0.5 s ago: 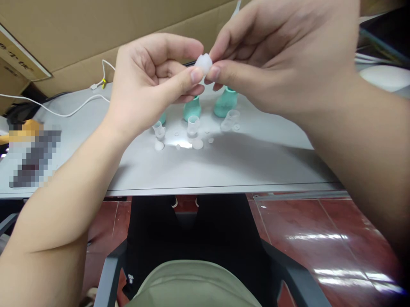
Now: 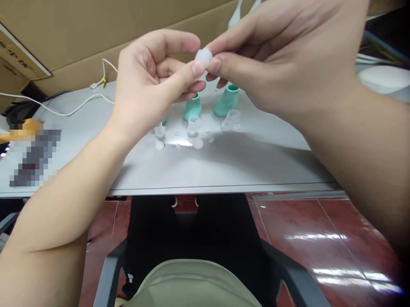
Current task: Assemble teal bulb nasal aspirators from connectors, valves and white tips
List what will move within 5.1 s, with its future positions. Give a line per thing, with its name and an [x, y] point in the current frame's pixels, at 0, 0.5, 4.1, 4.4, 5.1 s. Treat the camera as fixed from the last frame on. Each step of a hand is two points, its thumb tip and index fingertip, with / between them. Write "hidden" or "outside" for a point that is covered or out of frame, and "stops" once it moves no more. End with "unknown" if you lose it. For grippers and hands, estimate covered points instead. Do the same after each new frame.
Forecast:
large white nozzle tip: [203, 59] [206, 54] [218, 142] stops
left hand: [229, 53]/[200, 47] [243, 39]/[205, 47] [213, 168]/[206, 148] [132, 51]/[134, 56] [124, 67]/[125, 72]
right hand: [209, 56]/[194, 60] [199, 66]/[199, 61] unknown

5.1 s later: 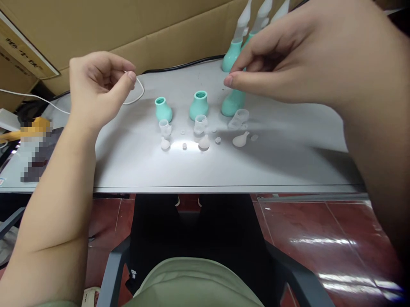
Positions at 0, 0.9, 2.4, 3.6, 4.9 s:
small white nozzle tip: [165, 144] [168, 139] [179, 86] [181, 82] [187, 91]
small white valve: [184, 146] hidden [188, 82] hidden hidden
left hand: [135, 66]/[136, 71] [161, 137]/[167, 139] [177, 89]/[171, 76] [184, 89]/[164, 93] [190, 98]/[185, 95]

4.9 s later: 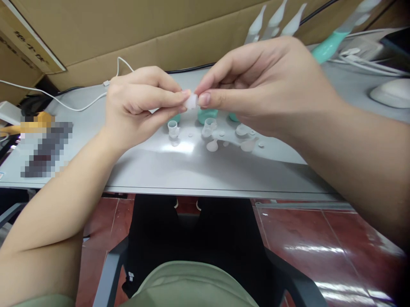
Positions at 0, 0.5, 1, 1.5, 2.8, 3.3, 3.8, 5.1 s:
small white nozzle tip: [190, 101] [194, 102] [194, 100] [193, 98] [172, 145] stops
clear plastic connector: [174, 130] [174, 130] [174, 130] [174, 130] [181, 125] [177, 123] [175, 94] [187, 95]
small translucent valve disc: [190, 135] [190, 135] [190, 135] [190, 135] [195, 133] [193, 119] [195, 102] [196, 93]
left hand: [193, 110]/[189, 104] [195, 104]/[193, 106] [195, 101]/[202, 104] [199, 106]/[193, 101] [182, 129]/[181, 122] [179, 130]/[180, 127] [185, 97]/[186, 80] [192, 96]/[194, 78]
right hand: [189, 104]/[195, 95] [186, 115]/[197, 96] [186, 113]/[202, 95] [184, 107]/[201, 96] [198, 127]/[201, 137] [196, 115]/[194, 122] [195, 101]/[194, 108] [202, 88]/[193, 93]

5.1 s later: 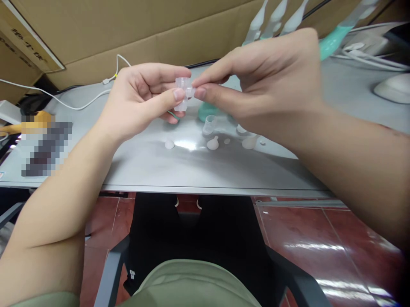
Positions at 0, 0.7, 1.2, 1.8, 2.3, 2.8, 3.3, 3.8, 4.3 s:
clear plastic connector: [183, 93] [182, 98] [183, 103] [184, 106] [186, 107] [189, 107] [189, 106] [194, 87] [194, 90]
small translucent valve disc: [192, 91] [192, 97] [191, 101] [191, 105] [187, 103] [190, 96] [193, 88] [196, 80] [196, 83]
left hand: [188, 94]/[190, 76] [193, 97]/[194, 81] [192, 101]/[195, 84] [194, 105]/[196, 87] [194, 99]/[201, 85] [198, 96]/[201, 94] [199, 98]/[204, 86] [182, 82]/[177, 59] [178, 118]/[176, 113]
right hand: [198, 86]/[189, 91] [186, 99]/[194, 96] [188, 101]/[194, 99] [187, 106]/[195, 100] [190, 111]/[186, 104] [196, 105]/[191, 104] [196, 106]/[192, 102] [201, 89]/[197, 84] [200, 89]/[196, 85]

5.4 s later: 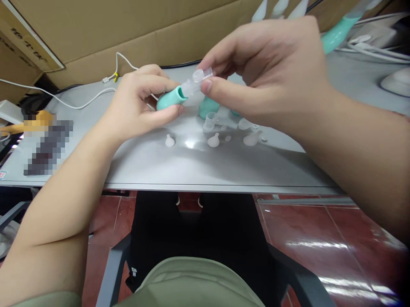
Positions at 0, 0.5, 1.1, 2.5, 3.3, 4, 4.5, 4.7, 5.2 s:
small white nozzle tip: [169, 141] [169, 141] [169, 141] [169, 141] [176, 138] [189, 112] [202, 78] [200, 79] [202, 85]
clear plastic connector: [197, 82] [195, 90] [197, 96] [199, 99] [184, 76] [178, 87] [177, 84] [183, 84] [189, 87]
small teal bulb: [170, 101] [165, 97] [169, 101] [175, 104] [161, 89] [157, 97] [152, 94] [156, 96] [162, 97]
small translucent valve disc: [198, 75] [199, 86] [201, 92] [201, 99] [180, 74] [176, 85] [174, 83] [178, 85] [184, 86]
left hand: [184, 105]/[186, 98] [185, 101]/[182, 94] [188, 104]/[189, 95] [188, 108]/[193, 103] [183, 96]/[178, 83] [181, 103]/[171, 97] [178, 96]/[174, 88] [183, 99]/[179, 88] [190, 101]/[185, 88]
right hand: [204, 81]/[198, 77] [200, 94]/[202, 89] [199, 101]/[204, 98] [201, 104]/[203, 108] [184, 133]/[178, 132] [192, 112]/[192, 112] [192, 89]/[206, 74] [195, 86]/[206, 74] [200, 89]/[196, 83]

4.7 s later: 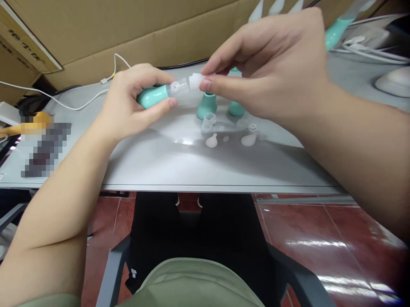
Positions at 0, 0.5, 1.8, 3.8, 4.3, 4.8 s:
small white nozzle tip: [196, 81] [198, 87] [199, 90] [151, 76] stops
medium white nozzle tip: [211, 142] [211, 142] [211, 142] [208, 140] [201, 134] [191, 100]
clear plastic connector: [179, 86] [185, 89] [188, 93] [153, 89] [153, 89] hidden
small teal bulb: [152, 97] [159, 98] [164, 101] [159, 105] [159, 105] hidden
left hand: [180, 101]/[176, 90] [187, 103]/[182, 90] [184, 101]/[184, 91] [202, 136]/[212, 141] [200, 130]/[199, 135] [193, 113]/[180, 101]
right hand: [191, 88]/[202, 76] [196, 91]/[192, 84] [197, 86]/[193, 90] unknown

